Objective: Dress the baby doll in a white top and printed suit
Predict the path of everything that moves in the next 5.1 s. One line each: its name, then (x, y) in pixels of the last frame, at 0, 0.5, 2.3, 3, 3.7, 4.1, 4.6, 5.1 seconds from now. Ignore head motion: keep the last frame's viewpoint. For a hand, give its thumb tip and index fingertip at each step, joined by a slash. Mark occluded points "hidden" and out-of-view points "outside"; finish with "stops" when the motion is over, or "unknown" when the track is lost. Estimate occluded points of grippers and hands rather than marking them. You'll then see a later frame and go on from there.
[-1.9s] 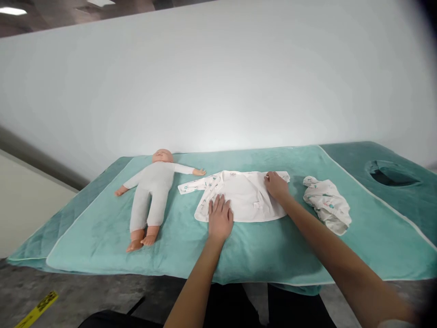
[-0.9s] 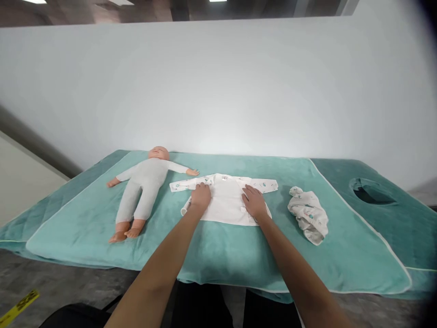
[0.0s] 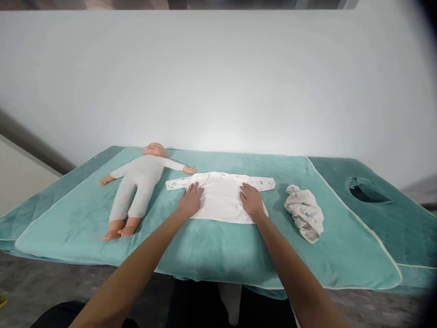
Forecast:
baby doll: (143, 173) (143, 173) (138, 175) (189, 175) (235, 188) (233, 190) (227, 189) (221, 189)
white long-sleeved baby top: (221, 197) (214, 194) (214, 194) (214, 194) (214, 194) (214, 194) (198, 193) (189, 187)
left hand: (196, 201)/(204, 190) (188, 217)/(202, 207) (128, 179)/(135, 178) (180, 179)/(187, 174) (224, 190)/(223, 187) (214, 194)/(218, 186) (210, 188)/(215, 186) (192, 177)/(195, 176)
right hand: (242, 193)/(239, 188) (242, 193)/(240, 188) (158, 158)/(160, 161) (209, 150)/(211, 160) (238, 167)/(236, 166) (228, 174)/(227, 161) unknown

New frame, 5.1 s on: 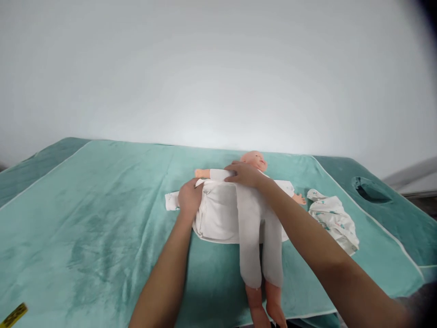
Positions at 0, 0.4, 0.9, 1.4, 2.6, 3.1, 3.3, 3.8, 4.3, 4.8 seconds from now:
baby doll: (254, 204) (254, 209) (256, 210) (258, 205) (256, 211) (263, 214) (263, 214) (263, 214) (242, 207) (237, 208)
white long-sleeved baby top: (224, 212) (225, 213) (227, 215) (225, 211) hidden (234, 202) (228, 201) (227, 200) (255, 216) (251, 215)
left hand: (200, 184)/(202, 182) (199, 179)/(198, 180) (232, 189)/(233, 188) (215, 180)/(215, 180) unknown
right hand: (226, 180)/(224, 173) (227, 188)/(223, 182) (238, 185)/(231, 178) (270, 190)/(265, 197) (255, 198)/(245, 185) (257, 199)/(247, 186) (256, 198)/(245, 186) (256, 195)/(248, 186) (254, 191)/(250, 191) (266, 188)/(270, 192)

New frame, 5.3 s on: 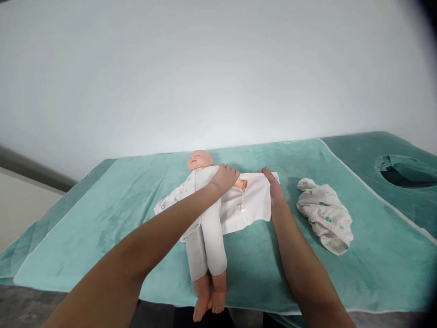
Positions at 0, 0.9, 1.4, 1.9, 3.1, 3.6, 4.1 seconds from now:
white long-sleeved baby top: (236, 206) (216, 198) (210, 204) (204, 206) (212, 199) stops
left hand: (232, 177)/(235, 177) (202, 178)/(208, 179) (198, 196)/(201, 191) (189, 230)/(194, 227) (163, 197)/(164, 191) (154, 207)/(157, 201) (183, 204)/(183, 199)
right hand: (263, 168)/(263, 174) (230, 213)/(225, 203) (231, 226)/(225, 224) (226, 233)/(221, 232) (253, 174)/(254, 177) (254, 174)/(256, 178) (228, 194)/(228, 199)

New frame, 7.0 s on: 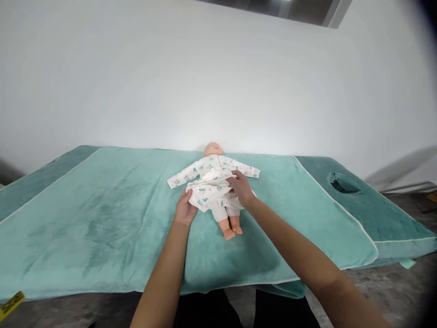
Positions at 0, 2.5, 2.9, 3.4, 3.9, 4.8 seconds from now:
printed baby pants: (212, 194) (231, 228) (239, 210) (251, 230) (236, 242) (244, 274)
left hand: (193, 189)/(195, 184) (268, 197)/(246, 164) (255, 183)/(248, 179) (263, 207)/(256, 197) (262, 219)/(252, 208) (240, 257)/(241, 245)
right hand: (226, 179)/(224, 174) (250, 212)/(251, 216) (256, 188)/(248, 191) (281, 181)/(269, 192) (259, 221)/(245, 221) (268, 285)/(244, 277)

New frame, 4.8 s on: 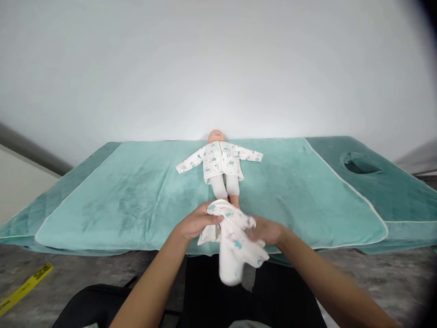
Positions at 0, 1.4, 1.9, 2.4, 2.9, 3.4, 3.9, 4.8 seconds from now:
printed baby pants: (234, 239) (229, 213) (228, 200) (231, 191) (223, 189) (218, 183) (220, 181) (222, 180)
left hand: (225, 222)/(230, 215) (233, 188)/(233, 190) (230, 177)/(228, 176) (226, 168)/(227, 164) (213, 164)/(215, 165) (215, 158)/(214, 160) (218, 163)/(220, 165) (217, 161)/(221, 163)
right hand: (244, 241)/(229, 238) (245, 188)/(241, 186) (240, 176)/(237, 178) (243, 173)/(242, 174) (242, 172)/(241, 171) (219, 163)/(221, 164) (225, 162)/(228, 164) (227, 162)/(225, 162)

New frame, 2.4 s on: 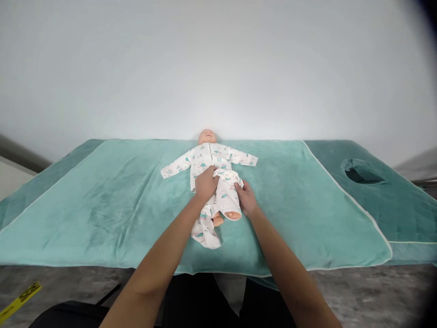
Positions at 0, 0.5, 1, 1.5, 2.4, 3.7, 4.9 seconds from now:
printed baby pants: (220, 202) (210, 200) (203, 194) (206, 193) (208, 191) (212, 204) (213, 208)
left hand: (215, 176)/(217, 171) (199, 173)/(202, 172) (202, 165)/(201, 166) (204, 171)/(208, 172) (203, 169)/(209, 170) (208, 190)/(207, 187) (199, 187)/(192, 191)
right hand: (234, 183)/(234, 183) (233, 181)/(233, 179) (205, 172)/(208, 172) (213, 169)/(216, 171) (216, 170)/(214, 168) (205, 194)/(208, 193) (209, 187)/(209, 184)

